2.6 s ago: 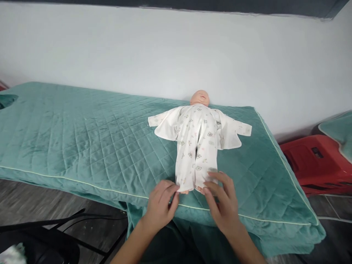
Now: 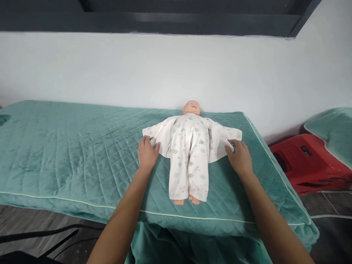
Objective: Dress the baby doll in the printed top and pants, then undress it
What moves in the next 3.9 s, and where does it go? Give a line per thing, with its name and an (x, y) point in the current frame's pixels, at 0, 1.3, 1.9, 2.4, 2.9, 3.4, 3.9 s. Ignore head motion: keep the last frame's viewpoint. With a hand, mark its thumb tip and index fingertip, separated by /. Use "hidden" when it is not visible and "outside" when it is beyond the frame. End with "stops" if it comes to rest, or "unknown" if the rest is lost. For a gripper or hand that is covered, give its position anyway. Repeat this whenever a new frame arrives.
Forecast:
white printed baby top: (191, 128) (189, 133) (189, 136) stops
left hand: (158, 144)/(151, 138) (187, 140)/(189, 140) (187, 114)/(188, 116) (190, 114)/(191, 114) (189, 114)/(191, 115) stops
right hand: (226, 147)/(229, 142) (204, 138)/(202, 138) (195, 117)/(196, 120) (192, 112)/(191, 114) (193, 114)/(191, 115) stops

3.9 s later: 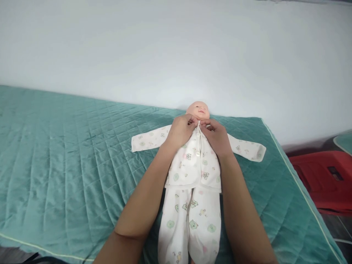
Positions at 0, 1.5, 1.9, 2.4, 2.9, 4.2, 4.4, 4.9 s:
left hand: (195, 123)/(198, 126) (197, 125)/(202, 125) (194, 124)/(199, 123) (194, 138)/(197, 138) (195, 140)/(199, 136) (194, 139)/(196, 144) (197, 142)/(198, 143) (192, 145)/(195, 144)
right hand: (200, 126)/(200, 125) (205, 121)/(203, 129) (200, 132)/(195, 129) (199, 148)/(202, 144) (202, 144)/(203, 143) (194, 148)/(197, 141) stops

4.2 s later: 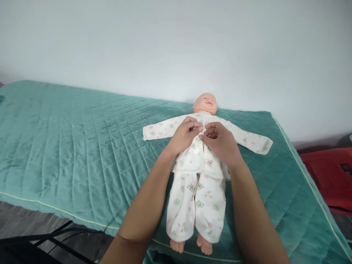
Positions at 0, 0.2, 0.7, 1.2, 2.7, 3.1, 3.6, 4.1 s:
left hand: (202, 128)/(203, 132) (205, 130)/(205, 132) (199, 133)/(202, 132) (199, 131)/(202, 130) (210, 145)/(207, 145) (210, 143)/(206, 143) (207, 144)/(207, 138) (209, 144)/(207, 139)
right hand: (202, 136)/(205, 130) (201, 136)/(204, 130) (201, 137)/(203, 130) (201, 138)/(204, 129) (209, 138)/(212, 147) (207, 137)/(210, 152) (211, 135)/(209, 143) (210, 135)/(208, 143)

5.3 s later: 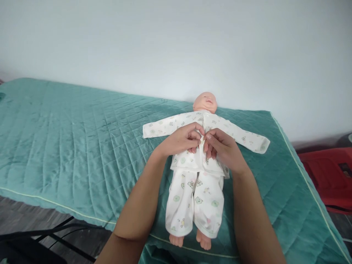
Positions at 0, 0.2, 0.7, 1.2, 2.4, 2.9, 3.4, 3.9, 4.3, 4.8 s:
left hand: (199, 145)/(203, 137) (200, 143)/(204, 137) (200, 146)/(201, 141) (200, 141)/(206, 140) (203, 139)/(203, 143) (199, 134)/(200, 139) (155, 136)/(153, 122) (150, 133)/(150, 124) (145, 133)/(148, 125) (151, 135)/(151, 122)
right hand: (206, 134)/(207, 142) (206, 136)/(206, 143) (211, 134)/(213, 135) (208, 140)/(212, 121) (203, 139)/(205, 126) (214, 132)/(215, 119) (246, 147)/(253, 136) (252, 152)/(258, 143) stops

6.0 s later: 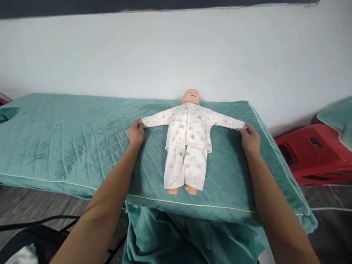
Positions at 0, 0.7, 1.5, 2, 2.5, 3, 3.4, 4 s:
left hand: (141, 124)/(142, 118) (140, 132)/(142, 129) (163, 189)/(164, 190) (168, 198)/(171, 192) (186, 184)/(188, 180) (182, 197)/(186, 192) (165, 194)/(167, 184) (163, 196)/(165, 193)
right hand: (241, 129)/(244, 123) (221, 150)/(220, 140) (185, 188)/(182, 189) (195, 198)/(193, 189) (200, 189)/(198, 188) (202, 199)/(200, 195) (186, 194)/(182, 187) (187, 196)/(182, 196)

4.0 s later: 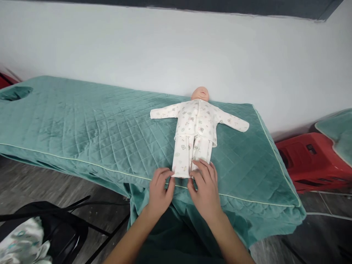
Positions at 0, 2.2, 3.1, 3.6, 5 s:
white printed baby pants: (193, 155) (195, 148) stops
left hand: (171, 177)/(174, 174) (178, 105)/(185, 105) (154, 109)/(151, 105) (172, 150)/(175, 145) (194, 164)/(199, 159)
right hand: (193, 179)/(189, 178) (218, 113)/(215, 109) (248, 122)/(250, 118) (201, 165)/(200, 156) (208, 170)/(206, 166)

